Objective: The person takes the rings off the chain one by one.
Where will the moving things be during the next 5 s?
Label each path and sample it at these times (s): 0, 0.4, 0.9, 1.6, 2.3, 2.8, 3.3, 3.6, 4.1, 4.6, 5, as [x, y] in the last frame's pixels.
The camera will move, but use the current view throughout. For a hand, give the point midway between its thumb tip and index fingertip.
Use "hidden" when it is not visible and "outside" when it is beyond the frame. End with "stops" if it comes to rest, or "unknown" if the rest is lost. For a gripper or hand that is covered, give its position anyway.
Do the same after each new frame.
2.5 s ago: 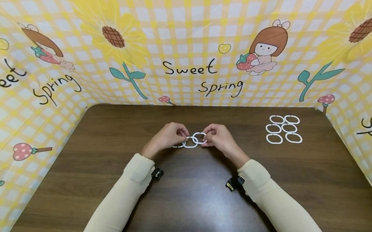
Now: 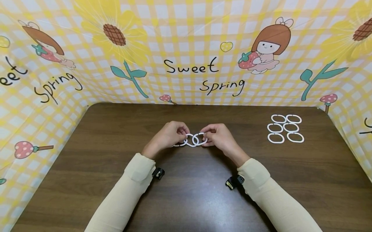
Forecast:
white plastic ring: [200, 139] [200, 140] [199, 141] [199, 141] [199, 141] [200, 141] [201, 141] [205, 140] [221, 137] [249, 135] [273, 133]
right hand: [196, 134] [196, 134] [195, 134] [193, 133] [193, 133] [194, 134] [195, 133] [199, 133] [217, 131] [246, 128] [269, 127]

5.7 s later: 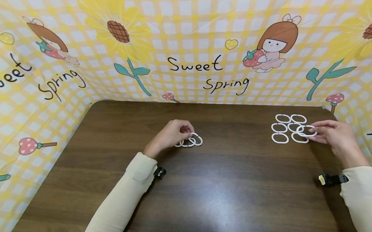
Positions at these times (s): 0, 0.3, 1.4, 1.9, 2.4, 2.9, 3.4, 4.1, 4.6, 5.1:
white plastic ring: [302, 131] [312, 130] stops

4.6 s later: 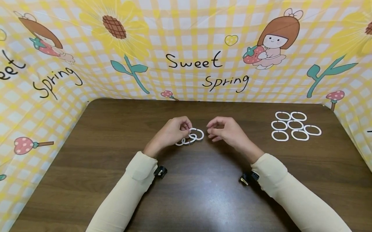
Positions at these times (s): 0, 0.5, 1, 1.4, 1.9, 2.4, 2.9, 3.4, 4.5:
left hand: [184, 131] [184, 130] [185, 130] [185, 129] [182, 133] [183, 138] [185, 140] [183, 140] [183, 136]

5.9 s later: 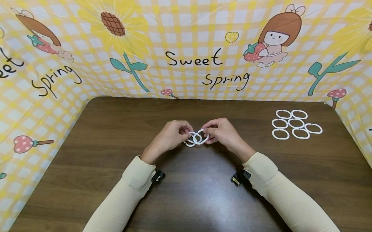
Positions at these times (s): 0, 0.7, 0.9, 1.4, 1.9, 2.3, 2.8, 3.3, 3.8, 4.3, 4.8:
white plastic ring: [202, 137] [201, 138] [201, 138] [203, 138] [211, 135] [227, 130] [248, 122] [262, 115] [267, 114] stops
right hand: [196, 130] [195, 131] [195, 131] [196, 130] [205, 127] [223, 124] [245, 117] [258, 111] [262, 110] stops

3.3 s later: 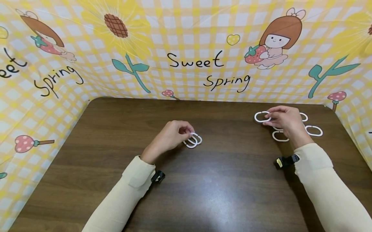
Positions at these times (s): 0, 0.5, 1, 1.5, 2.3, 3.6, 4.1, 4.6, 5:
right hand: [259, 113] [263, 112] [265, 112] [265, 113] [246, 115] [201, 133] [195, 135] stops

